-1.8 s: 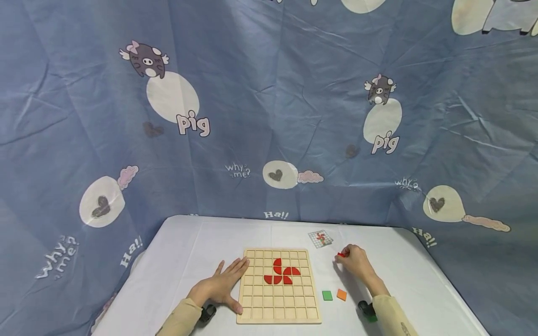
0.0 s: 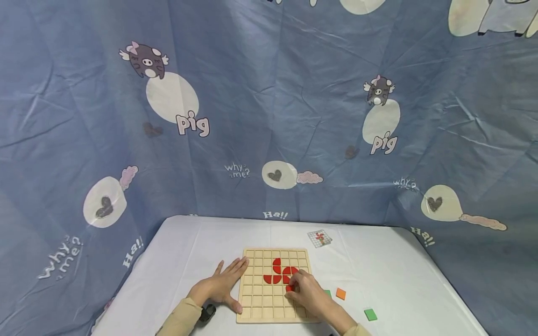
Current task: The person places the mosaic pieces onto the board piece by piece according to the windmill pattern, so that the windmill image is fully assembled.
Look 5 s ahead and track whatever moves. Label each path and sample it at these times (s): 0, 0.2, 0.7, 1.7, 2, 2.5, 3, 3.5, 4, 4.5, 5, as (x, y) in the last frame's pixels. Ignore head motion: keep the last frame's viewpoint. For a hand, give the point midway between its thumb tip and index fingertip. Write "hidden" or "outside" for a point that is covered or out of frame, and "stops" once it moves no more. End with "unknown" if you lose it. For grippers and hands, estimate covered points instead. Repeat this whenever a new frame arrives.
right hand: (282, 290) (282, 290) (281, 289) (283, 289) (284, 286) (283, 288) (282, 287) (302, 284) (337, 289) (361, 304) (367, 319)

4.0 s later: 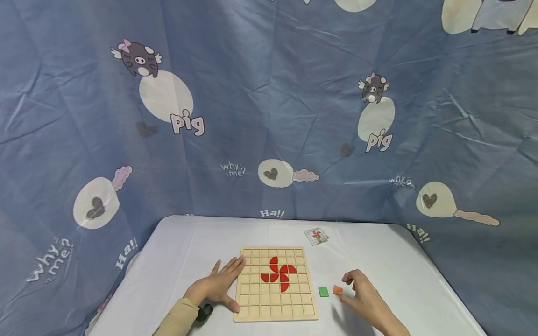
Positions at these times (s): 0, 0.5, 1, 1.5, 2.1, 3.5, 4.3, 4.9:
green square mosaic piece: (368, 311) (367, 311) (367, 311) (366, 309) (362, 306) (294, 272) (277, 284) (274, 287)
right hand: (335, 287) (358, 302) (364, 316) (361, 313) (355, 309) (287, 274) (270, 286) (268, 289)

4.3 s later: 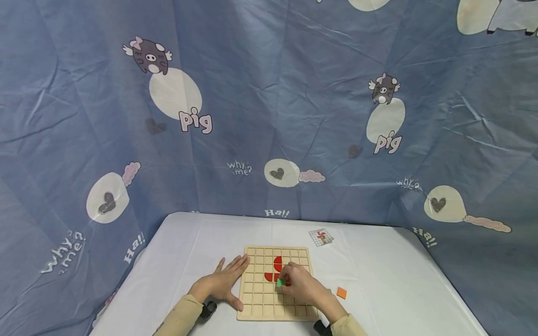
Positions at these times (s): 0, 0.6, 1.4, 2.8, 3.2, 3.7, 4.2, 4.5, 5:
right hand: (274, 285) (272, 287) (272, 287) (284, 279) (311, 279) (337, 285) (338, 293) stops

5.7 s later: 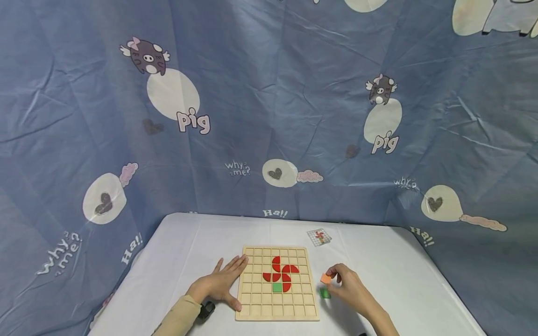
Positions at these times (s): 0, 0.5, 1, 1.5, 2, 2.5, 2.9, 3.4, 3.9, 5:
orange square mosaic piece: (326, 279) (296, 282) (279, 294) (277, 298) stops
right hand: (321, 281) (291, 283) (275, 296) (272, 300) (271, 299) (271, 300) (272, 299) (289, 291) (316, 288) (319, 295)

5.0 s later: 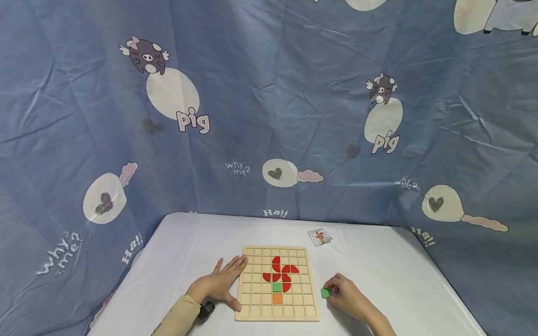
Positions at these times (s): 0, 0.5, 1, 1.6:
green square mosaic piece: (325, 293) (319, 290) (296, 292) hidden
right hand: (319, 295) (313, 292) (291, 294) unknown

